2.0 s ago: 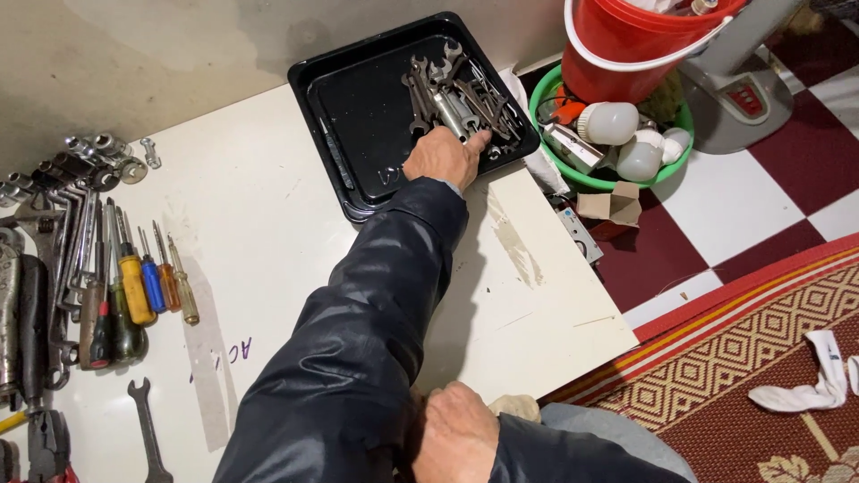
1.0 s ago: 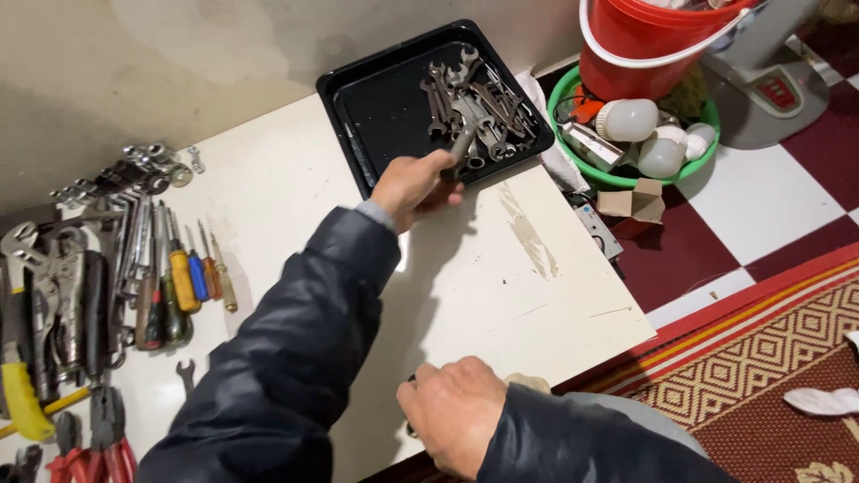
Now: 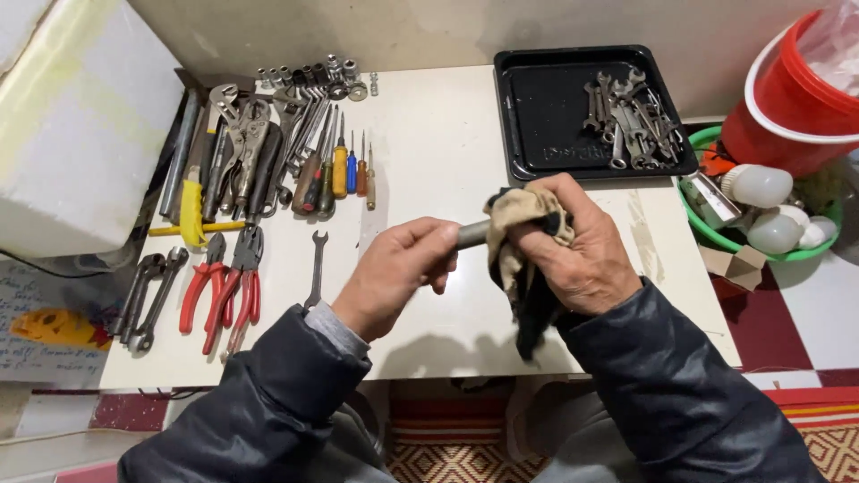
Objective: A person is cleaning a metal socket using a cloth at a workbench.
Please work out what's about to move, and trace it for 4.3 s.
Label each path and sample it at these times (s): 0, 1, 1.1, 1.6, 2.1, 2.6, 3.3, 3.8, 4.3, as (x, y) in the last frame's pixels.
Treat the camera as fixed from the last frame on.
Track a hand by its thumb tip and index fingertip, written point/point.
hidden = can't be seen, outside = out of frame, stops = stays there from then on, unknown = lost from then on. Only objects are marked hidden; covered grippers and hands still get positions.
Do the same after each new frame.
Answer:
grey metal tubular socket: (476, 233) (474, 242) (471, 244) (470, 252) (469, 257) (468, 247) (441, 246) (440, 244) (430, 228)
beige and black cloth: (526, 262) (518, 286) (515, 286) (516, 280) (510, 274) (512, 286) (474, 281) (469, 274) (454, 268)
left hand: (454, 229)/(465, 245) (470, 252)/(466, 234) (465, 248)/(463, 239) (459, 240)/(460, 265) (458, 241)/(462, 270) (471, 248)/(464, 242) (431, 207)/(454, 247) (431, 209)/(459, 243) (426, 210)/(442, 238)
right hand: (498, 224)/(506, 201) (518, 211)/(512, 232) (512, 214)/(509, 235) (499, 226)/(511, 242) (479, 239)/(495, 247) (499, 218)/(504, 239) (459, 249)/(447, 216) (458, 228)/(455, 191) (447, 243)/(439, 205)

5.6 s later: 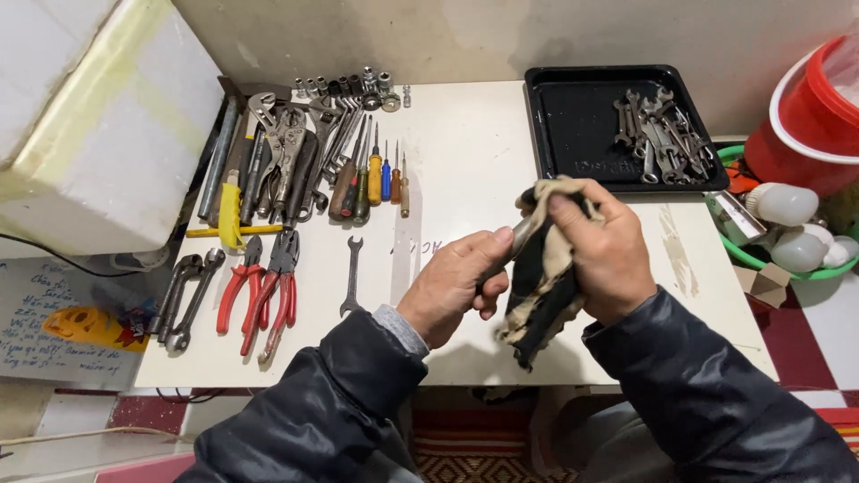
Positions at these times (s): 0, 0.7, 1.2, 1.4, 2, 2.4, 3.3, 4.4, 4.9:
grey metal tubular socket: (518, 239) (518, 264) (524, 231) (521, 243) (542, 212) (532, 225) (524, 236) (515, 216) (474, 215)
beige and black cloth: (546, 264) (557, 269) (544, 266) (535, 276) (527, 284) (540, 275) (558, 238) (540, 291) (568, 243)
left hand: (510, 229)/(513, 259) (524, 243)/(520, 277) (528, 237)/(527, 237) (521, 225)/(528, 254) (509, 231)/(525, 259) (524, 240)/(526, 234) (512, 232)/(506, 270) (531, 242)/(525, 221) (470, 201)/(498, 210)
right hand: (542, 195)/(537, 183) (546, 218)/(538, 216) (581, 184)/(530, 206) (539, 210)/(530, 214) (510, 232)/(513, 236) (540, 201)/(540, 217) (563, 207)/(557, 207) (541, 217)/(530, 226) (579, 216)/(579, 187)

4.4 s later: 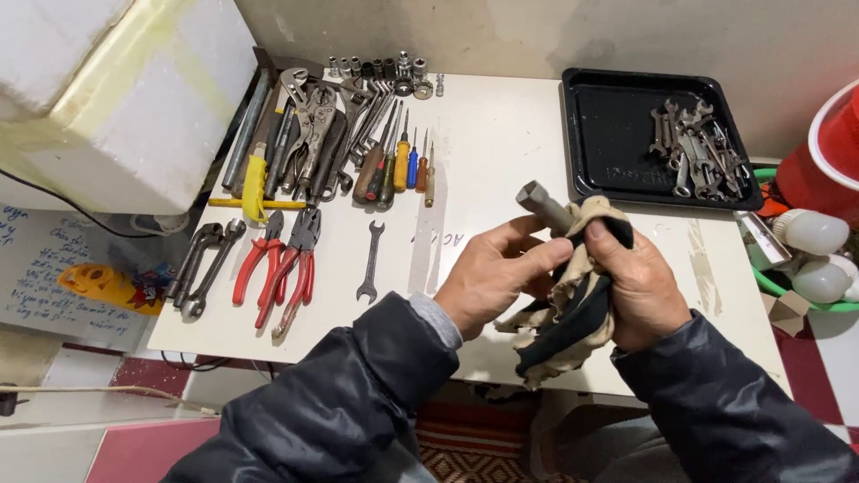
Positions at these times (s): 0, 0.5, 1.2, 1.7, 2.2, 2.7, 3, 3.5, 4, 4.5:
grey metal tubular socket: (556, 216) (514, 211) (546, 223) (538, 245) (566, 252) (557, 260) (551, 264) (543, 281) (546, 269) (556, 257)
beige and black cloth: (573, 295) (608, 249) (548, 273) (579, 243) (590, 271) (584, 268) (579, 297) (579, 280) (591, 270) (580, 311)
left hand: (573, 244)/(565, 222) (513, 196)/(538, 208) (516, 205)/(540, 262) (531, 204)/(551, 247) (564, 246)/(565, 273) (567, 250)/(560, 272) (573, 268)/(545, 268) (563, 241)/(550, 288) (547, 240)/(552, 292) (569, 262)/(535, 265)
right hand: (583, 220)/(570, 228) (624, 223)/(626, 194) (561, 259)/(547, 243) (596, 207)/(601, 179) (600, 194)/(585, 207) (567, 229)/(564, 234) (570, 221)/(564, 235) (565, 231)/(567, 240) (586, 218)/(591, 229) (580, 225)/(573, 224)

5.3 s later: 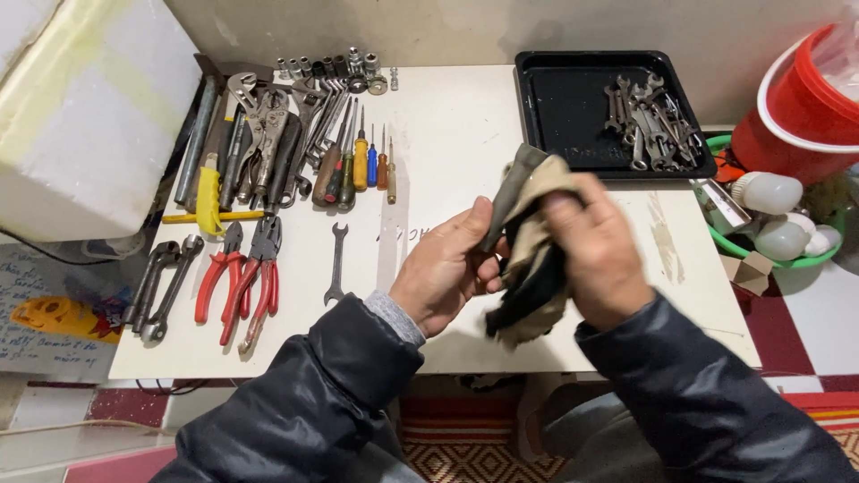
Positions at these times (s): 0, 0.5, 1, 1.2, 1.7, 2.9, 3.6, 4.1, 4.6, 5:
grey metal tubular socket: (507, 197) (500, 238) (513, 233) (524, 229) (520, 223) (519, 251) (516, 226) (515, 213) stops
beige and black cloth: (534, 251) (544, 233) (547, 246) (555, 239) (551, 251) (567, 271) (547, 256) (538, 258) (544, 258) (545, 254)
left hand: (483, 199)/(514, 224) (497, 205)/(506, 249) (500, 209)/(501, 252) (511, 214)/(519, 253) (517, 222)/(515, 252) (513, 228)/(519, 278) (506, 213)/(509, 251) (501, 212)/(509, 248) (496, 207)/(501, 247) (503, 209)/(511, 257)
right hand: (557, 193)/(555, 191) (524, 191)/(546, 151) (541, 190)/(546, 175) (553, 177)/(549, 179) (541, 203)/(551, 164) (552, 233)/(546, 218) (548, 208)/(539, 184) (536, 216)/(532, 201) (547, 214)/(545, 202) (554, 204)/(543, 196)

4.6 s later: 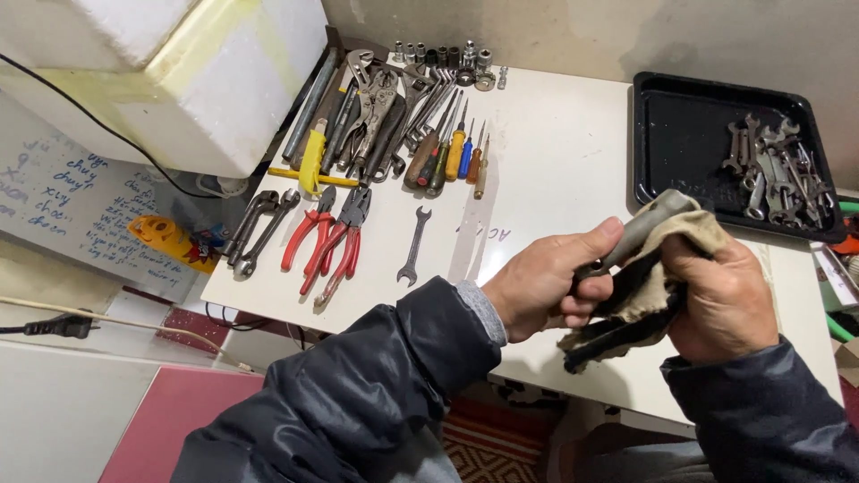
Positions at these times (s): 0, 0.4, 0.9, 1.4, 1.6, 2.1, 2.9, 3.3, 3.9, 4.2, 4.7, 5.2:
grey metal tubular socket: (636, 232) (646, 235) (660, 235) (646, 242) (639, 244) (603, 224) (597, 239) (607, 253) (615, 264) (618, 260) (624, 277) (621, 294)
beige and black cloth: (644, 286) (650, 282) (669, 268) (671, 260) (670, 272) (602, 269) (656, 252) (652, 257) (650, 282) (637, 297) (642, 309) (655, 297)
left hand: (618, 223)/(612, 264) (628, 226)/(624, 276) (639, 237)/(613, 281) (636, 230)/(632, 279) (624, 231)/(630, 278) (580, 199)/(612, 248) (572, 199)/(624, 244) (593, 210)/(590, 274) (624, 234)/(606, 281) (636, 262)/(617, 285) (653, 288)/(613, 282) (634, 255)/(633, 315)
right hand: (659, 242)/(659, 229) (675, 233)/(660, 222) (707, 203)/(689, 201) (681, 219)/(685, 204) (719, 206)/(705, 200) (591, 247)/(614, 249) (646, 219)/(660, 188) (660, 225)/(641, 207) (648, 233)/(652, 205) (656, 231)/(652, 211) (660, 225)/(649, 244) (662, 234)/(658, 253)

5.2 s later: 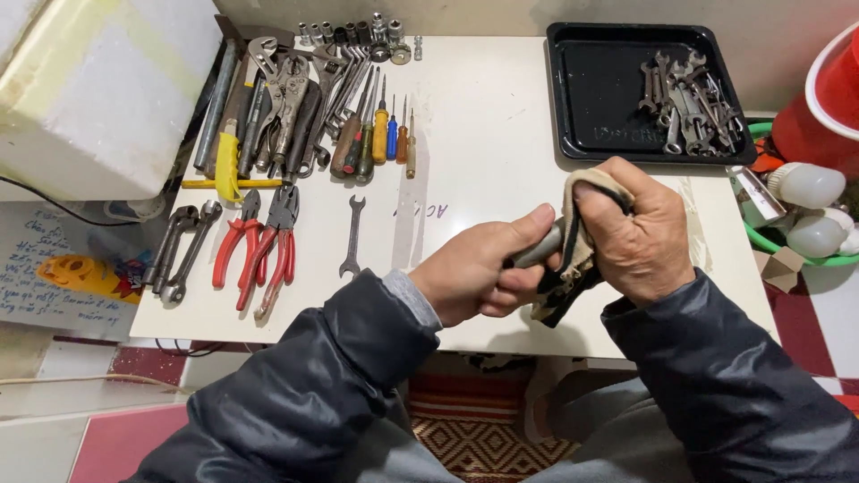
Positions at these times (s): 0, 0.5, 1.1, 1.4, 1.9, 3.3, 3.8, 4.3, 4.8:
grey metal tubular socket: (541, 247) (515, 177) (522, 192) (522, 226) (513, 229) (500, 233) (500, 223) (505, 189) (488, 188)
beige and black cloth: (577, 244) (560, 239) (539, 251) (538, 244) (581, 196) (528, 256) (554, 249) (551, 251) (550, 255)
left hand: (546, 206)/(556, 265) (524, 184)/(522, 185) (543, 191)/(538, 194) (521, 190)/(515, 192) (499, 207)/(491, 224) (500, 204)/(496, 228) (485, 193)/(488, 213) (507, 178)/(519, 178) (476, 163)/(494, 181)
right hand: (574, 180)/(573, 200) (591, 149)/(570, 181) (513, 245)/(520, 181) (523, 266)/(514, 224) (613, 157)/(606, 137) (507, 257)/(509, 232) (535, 234)/(540, 223) (541, 220)/(551, 200) (523, 230)/(534, 205)

